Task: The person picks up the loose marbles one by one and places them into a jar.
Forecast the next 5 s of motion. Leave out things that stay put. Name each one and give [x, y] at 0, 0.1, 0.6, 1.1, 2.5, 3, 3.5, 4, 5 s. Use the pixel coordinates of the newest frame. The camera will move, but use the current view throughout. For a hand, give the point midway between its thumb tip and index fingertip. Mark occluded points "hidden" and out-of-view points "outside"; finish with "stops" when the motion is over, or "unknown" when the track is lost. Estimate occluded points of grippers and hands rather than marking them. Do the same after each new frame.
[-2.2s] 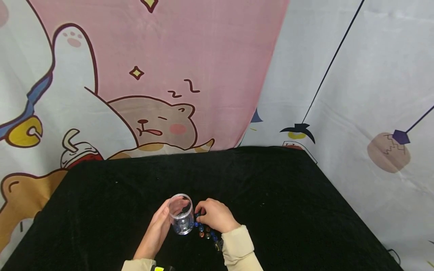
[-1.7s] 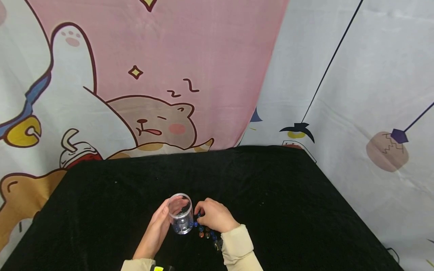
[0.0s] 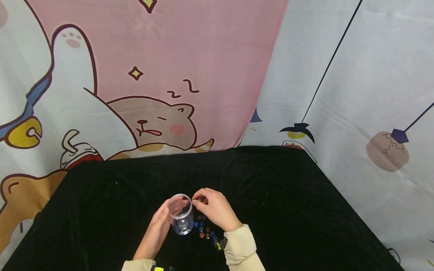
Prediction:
dark glass marble: [193, 199] [192, 199] [190, 196] [186, 197] [184, 198] hidden hidden hidden hidden
right hand: [197, 201] [196, 201] [195, 197] [192, 197] [189, 199] [192, 196] [196, 199] [198, 207] [199, 217]

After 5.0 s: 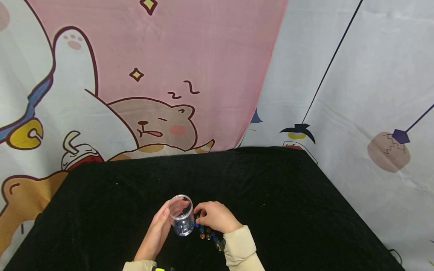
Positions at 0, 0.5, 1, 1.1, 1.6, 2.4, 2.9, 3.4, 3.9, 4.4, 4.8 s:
amber-brown marble: hidden hidden hidden [199, 217] [198, 217] [197, 213] [194, 208] [193, 204] [192, 200] [191, 198] [190, 197]
right hand: [199, 218] [199, 220] [200, 220] [200, 220] [201, 219] [202, 215] [198, 210] [197, 206] [196, 201] [196, 198] [196, 197]

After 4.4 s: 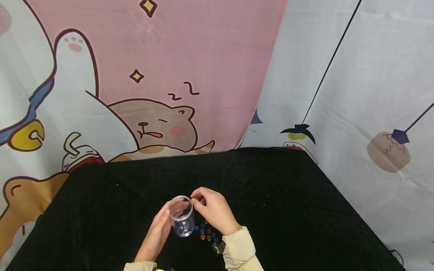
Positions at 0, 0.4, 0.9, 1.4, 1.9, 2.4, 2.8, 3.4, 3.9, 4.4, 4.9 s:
right hand: [196, 199] [196, 198] [195, 196] [194, 196] [192, 197] [190, 199] [190, 200] [193, 197] [196, 197] [197, 201] [198, 209]

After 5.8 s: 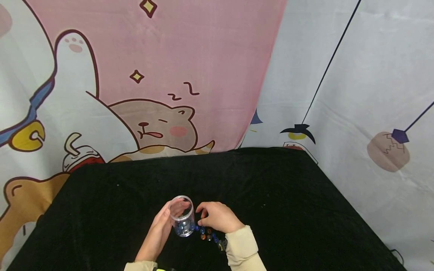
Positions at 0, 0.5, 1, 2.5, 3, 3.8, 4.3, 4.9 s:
dark green marble: hidden hidden [203, 219] [197, 211] [196, 208] [190, 197] [186, 200] [185, 200]
right hand: [202, 218] [201, 224] [203, 224] [201, 212] [201, 209] [197, 197] [193, 199] [191, 201]

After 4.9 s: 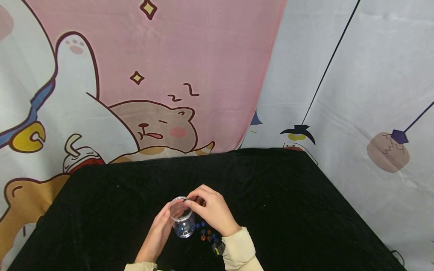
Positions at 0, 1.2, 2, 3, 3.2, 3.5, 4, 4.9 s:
blue marble: [203, 224] [203, 224] [203, 224] hidden hidden hidden [201, 222] [196, 212]
right hand: [191, 202] [190, 203] [194, 199] [201, 217] [201, 222] [202, 224] [203, 224] [199, 214]

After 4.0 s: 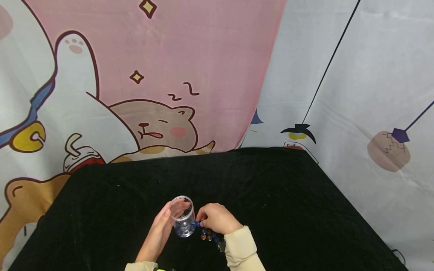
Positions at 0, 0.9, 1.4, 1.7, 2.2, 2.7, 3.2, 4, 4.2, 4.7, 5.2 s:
blue marble: [201, 221] [196, 211] [192, 199] [190, 197] [185, 199] [185, 200] hidden hidden hidden hidden hidden
right hand: [203, 224] [200, 213] [197, 200] [195, 198] [191, 199] [190, 201] [190, 201] [196, 198] [196, 202] [198, 211] [200, 224]

